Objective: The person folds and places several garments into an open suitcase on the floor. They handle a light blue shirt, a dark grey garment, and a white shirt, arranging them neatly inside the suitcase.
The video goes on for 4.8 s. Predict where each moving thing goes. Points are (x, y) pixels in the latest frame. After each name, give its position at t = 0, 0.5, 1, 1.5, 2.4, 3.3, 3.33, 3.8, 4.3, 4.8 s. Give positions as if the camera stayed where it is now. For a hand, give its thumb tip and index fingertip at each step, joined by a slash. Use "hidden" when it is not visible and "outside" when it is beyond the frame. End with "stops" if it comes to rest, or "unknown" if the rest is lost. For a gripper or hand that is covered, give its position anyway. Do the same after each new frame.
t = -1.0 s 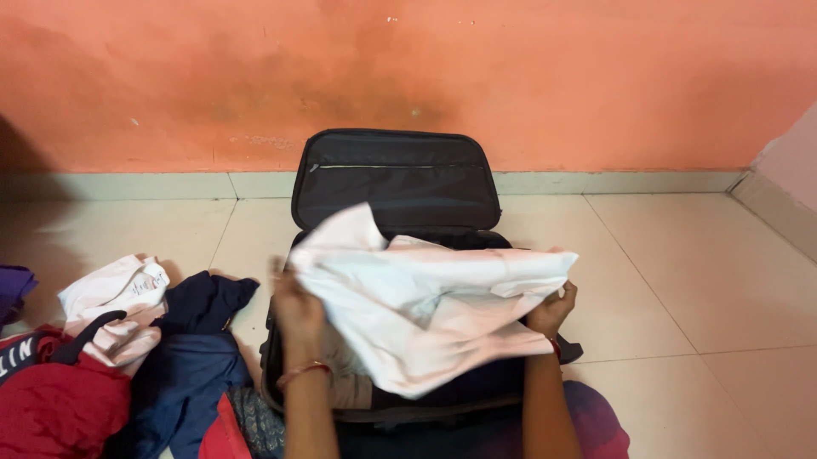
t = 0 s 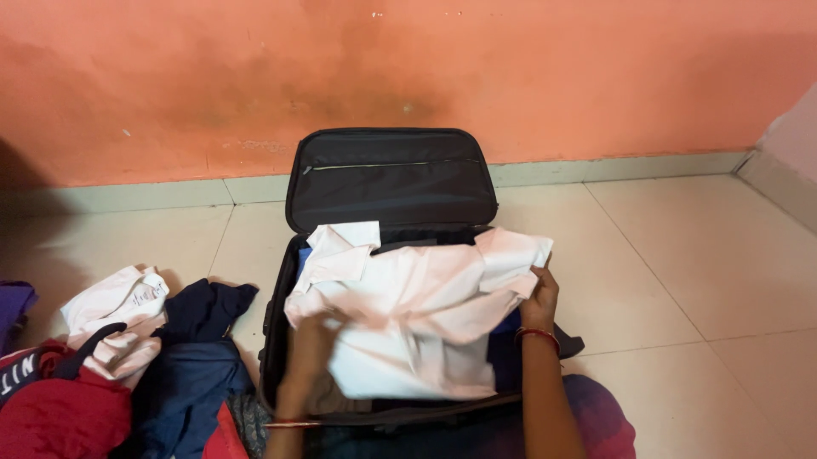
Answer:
white shirt: (415, 312) (402, 316) (381, 324) (391, 318) (426, 268) (411, 266) (411, 265) (414, 264) (406, 258) (414, 256)
left hand: (355, 318)/(347, 318) (378, 287)/(347, 253) (298, 278)/(290, 273) (402, 290)/(381, 243) (368, 195)/(351, 181) (347, 274)/(301, 264) (344, 272)/(299, 264) (321, 269)/(315, 270) (253, 262)/(254, 251) (323, 357)/(326, 341)
right hand: (534, 267)/(536, 249) (514, 256)/(517, 244) (469, 274)/(475, 257) (479, 271)/(469, 263) (517, 131)/(508, 134) (397, 386)/(393, 327) (397, 385)/(394, 327) (432, 305)/(429, 306) (454, 317)/(449, 308) (664, 254)/(660, 243)

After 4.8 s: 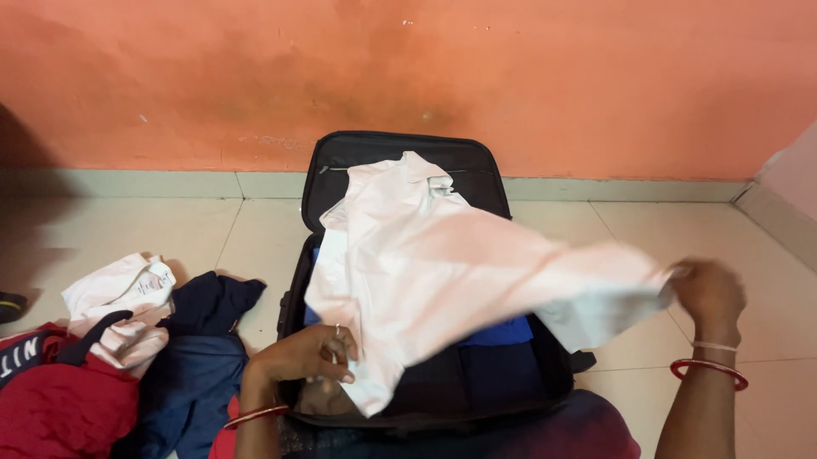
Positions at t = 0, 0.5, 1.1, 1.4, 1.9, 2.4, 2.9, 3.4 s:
white shirt: (434, 268) (431, 280) (443, 286) (416, 223) (409, 228) (414, 233) (423, 237) (425, 288)
left hand: (341, 362)/(344, 347) (382, 221)/(337, 201) (364, 215)/(354, 204) (371, 232)/(352, 201) (362, 340)/(368, 306) (371, 331)/(380, 307) (360, 305)/(361, 306) (374, 417)/(377, 409)
right hand: (679, 284)/(674, 272) (483, 242)/(503, 216) (508, 216)/(516, 205) (460, 223)/(468, 182) (493, 282)/(479, 256) (572, 265)/(562, 261) (459, 323)/(442, 292) (515, 360)/(506, 348)

